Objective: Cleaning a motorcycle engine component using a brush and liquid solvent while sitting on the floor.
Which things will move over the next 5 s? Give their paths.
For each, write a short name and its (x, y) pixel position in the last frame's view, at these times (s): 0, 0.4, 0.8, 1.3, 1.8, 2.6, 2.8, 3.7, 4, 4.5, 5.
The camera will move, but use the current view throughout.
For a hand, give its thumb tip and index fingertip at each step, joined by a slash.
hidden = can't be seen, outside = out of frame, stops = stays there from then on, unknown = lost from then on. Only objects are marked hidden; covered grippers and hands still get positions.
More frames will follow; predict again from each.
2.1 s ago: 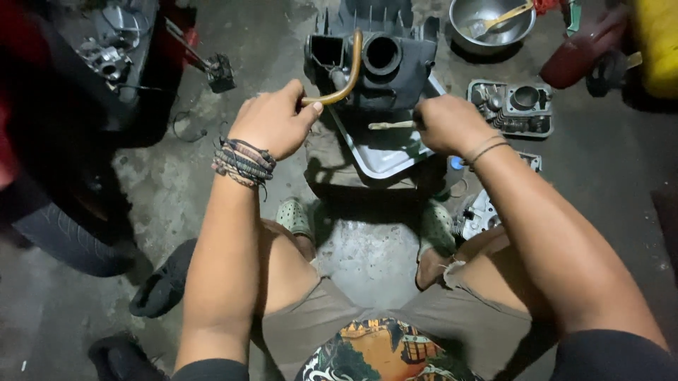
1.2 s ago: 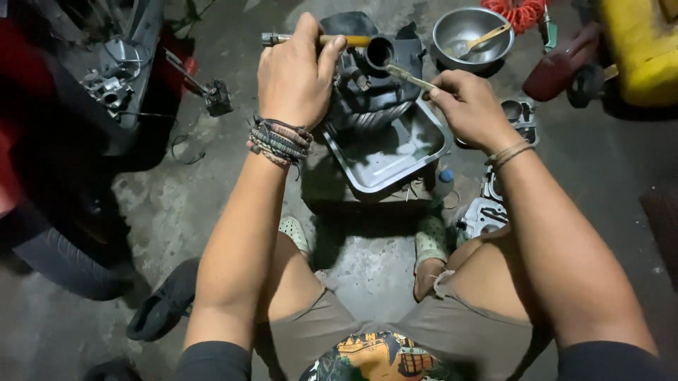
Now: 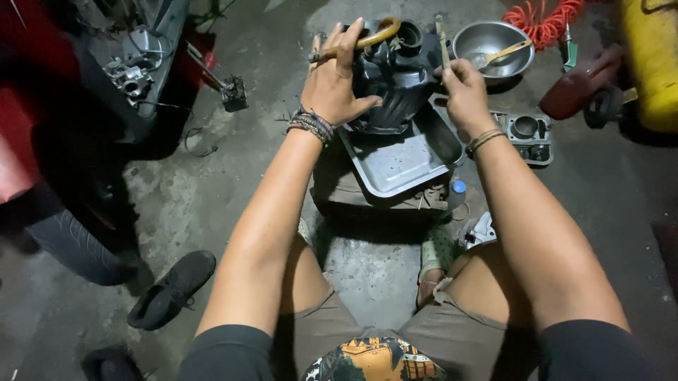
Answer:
black plastic air box with amber hose: (388, 79) (400, 85) (400, 110) stops
pale toothbrush: (444, 51) (459, 35) (457, 45) (445, 81) (430, 97) (416, 131) (432, 85) (447, 137) (434, 138) (454, 135) (442, 141)
left hand: (372, 99)/(361, 25) (384, 89)/(355, 8) (387, 88)/(343, 11) (382, 89)/(355, 13) (380, 86)/(349, 16) stops
right hand: (447, 72)/(438, 74) (459, 62)/(448, 62) (462, 70)/(452, 75) (460, 89)/(455, 98) (444, 103)/(451, 112) (430, 123)/(437, 127) (442, 95)/(448, 104) (463, 133)/(481, 139) (453, 136)/(473, 141) (466, 135)/(482, 139) (459, 138)/(475, 145)

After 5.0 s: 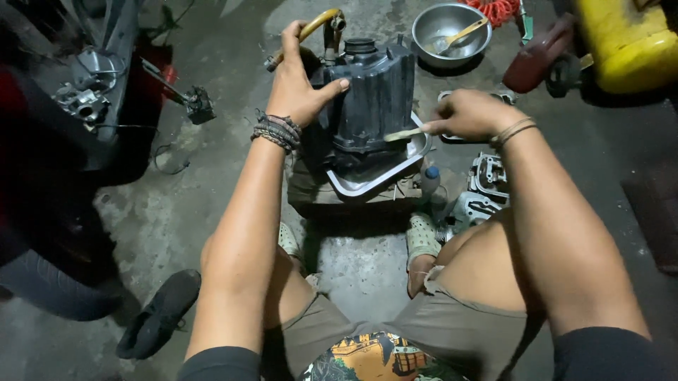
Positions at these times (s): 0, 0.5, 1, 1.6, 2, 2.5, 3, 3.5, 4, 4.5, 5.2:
pale toothbrush: (411, 132) (401, 150) (419, 147) (421, 143) (419, 144) (399, 146) (403, 152) (406, 106) (379, 124) (373, 82) (397, 125)
left hand: (340, 83)/(297, 19) (345, 82)/(298, 19) (344, 84)/(297, 23) (346, 83)/(298, 23) (347, 82)/(300, 20) (346, 83)/(301, 23) (344, 83)/(295, 23) (323, 74)/(297, 24) (301, 79)/(297, 24) stops
right hand: (426, 128)/(444, 133) (418, 150)/(426, 151) (429, 147)/(436, 151) (426, 145)/(435, 151) (430, 146)/(434, 145) (418, 149)/(420, 148) (418, 154)/(429, 153) (417, 105)/(438, 123) (389, 111)/(413, 113) (381, 85)/(406, 97) (407, 115)/(426, 122)

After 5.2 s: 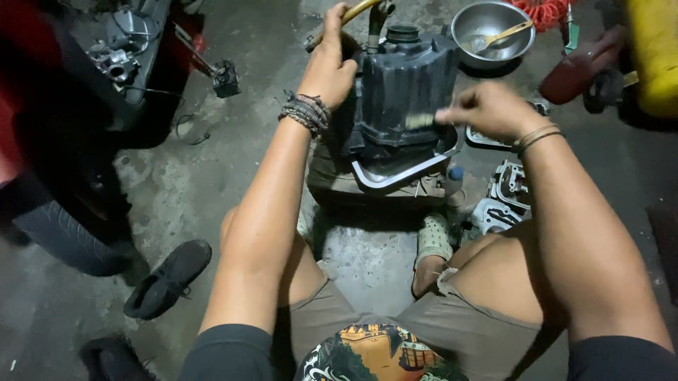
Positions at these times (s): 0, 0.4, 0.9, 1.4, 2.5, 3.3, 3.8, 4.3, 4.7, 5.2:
pale toothbrush: (431, 119) (435, 104) (425, 105) (464, 69) (464, 60) (430, 122) (436, 75) (443, 49) (431, 48) (467, 25)
left hand: (343, 64)/(344, 4) (340, 64)/(339, 4) (340, 64)/(342, 2) (362, 62)/(341, 3) (361, 66)/(339, 7) (362, 65)/(340, 5) (355, 66)/(340, 5) (354, 71)/(344, 7) (378, 79)/(342, 10) (381, 82)/(341, 11)
right hand: (443, 109)/(462, 119) (448, 95)/(467, 106) (436, 105)/(458, 116) (471, 76)/(485, 89) (470, 64)/(475, 78) (439, 111)/(459, 110) (442, 79)/(458, 86) (448, 49)/(474, 58) (442, 45)/(468, 53) (475, 24)/(500, 34)

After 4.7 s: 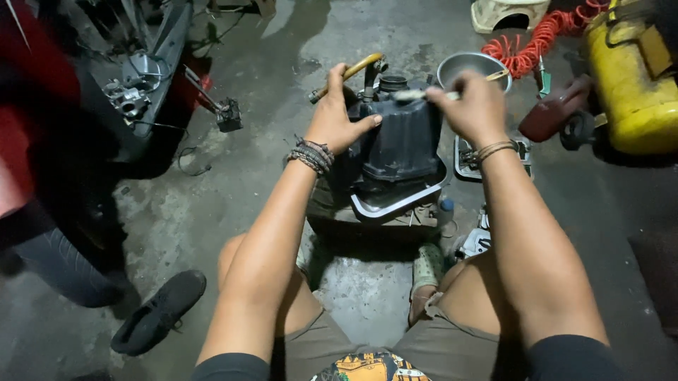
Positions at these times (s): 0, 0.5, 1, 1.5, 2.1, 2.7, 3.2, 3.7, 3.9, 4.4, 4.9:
pale toothbrush: (422, 94) (453, 76) (441, 83) (443, 82) (409, 102) (468, 97) (454, 188) (445, 192) (463, 185) (509, 116) (494, 145)
clear plastic bottle with blue cap: (445, 216) (445, 216) (445, 216) (445, 216) (445, 216) (445, 216) (442, 216) (441, 216) (446, 212) (467, 166) (449, 188)
right hand: (431, 92)/(455, 99) (460, 75)/(482, 85) (450, 85)/(467, 92) (454, 80)/(462, 78) (426, 94)/(440, 97) (459, 106)/(478, 122) (443, 193)/(453, 189) (437, 203)/(448, 198) (444, 185)/(460, 190) (489, 136)/(506, 137) (460, 156)/(481, 157)

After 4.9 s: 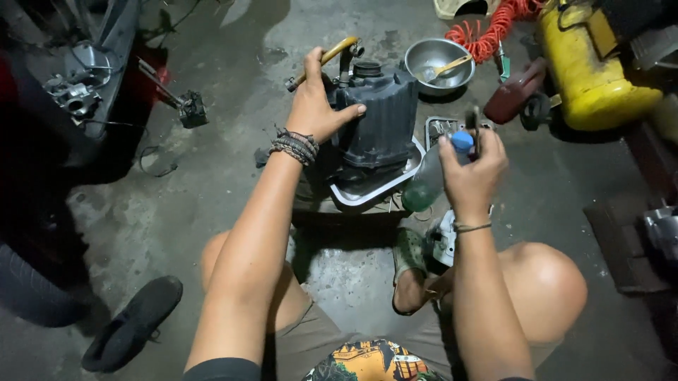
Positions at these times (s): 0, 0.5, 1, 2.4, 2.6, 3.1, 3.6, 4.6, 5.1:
pale toothbrush: (477, 129) (459, 155) (439, 112) (455, 90) (463, 87) (485, 84) (450, 105) (476, 120) (507, 95)
clear plastic bottle with blue cap: (434, 175) (432, 156) (436, 132) (445, 113) (455, 109) (478, 104) (445, 124) (468, 141) (489, 104)
left hand: (357, 110)/(319, 46) (340, 101)/(320, 46) (333, 101)/(324, 47) stops
right hand: (444, 141)/(464, 141) (414, 167)/(451, 157) (442, 155)/(472, 114) (467, 131)/(498, 98) (474, 129)/(508, 100) (486, 127)/(533, 106) (459, 143)/(488, 109) (476, 159)/(502, 125) (470, 107)/(486, 97)

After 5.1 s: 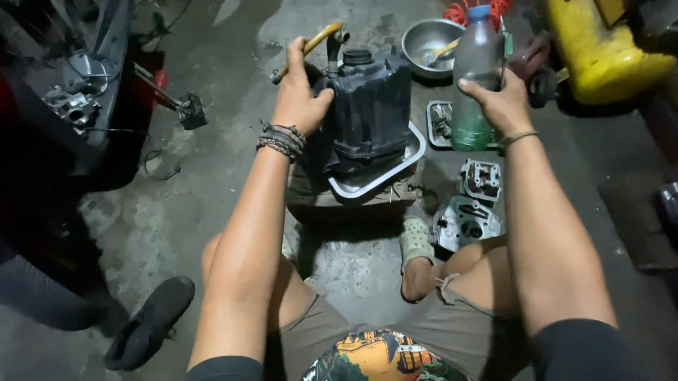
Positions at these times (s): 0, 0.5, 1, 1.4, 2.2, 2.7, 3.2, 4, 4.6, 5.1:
pale toothbrush: (502, 74) (462, 138) (438, 178) (439, 81) (372, 123) (371, 125) (375, 89) (364, 102) (331, 88) (339, 127)
clear plastic bottle with blue cap: (476, 83) (430, 172) (419, 179) (419, 179) (419, 179) (419, 179) (419, 179) (419, 179) hidden hidden
right hand: (464, 89)/(481, 78) (419, 183)/(436, 175) (428, 187)/(434, 188) (449, 93)/(433, 100) (377, 117)/(408, 110) (379, 118)/(404, 119) (382, 97)/(399, 104) (374, 110)/(395, 105) (346, 87)/(350, 91) (361, 116)/(361, 113)

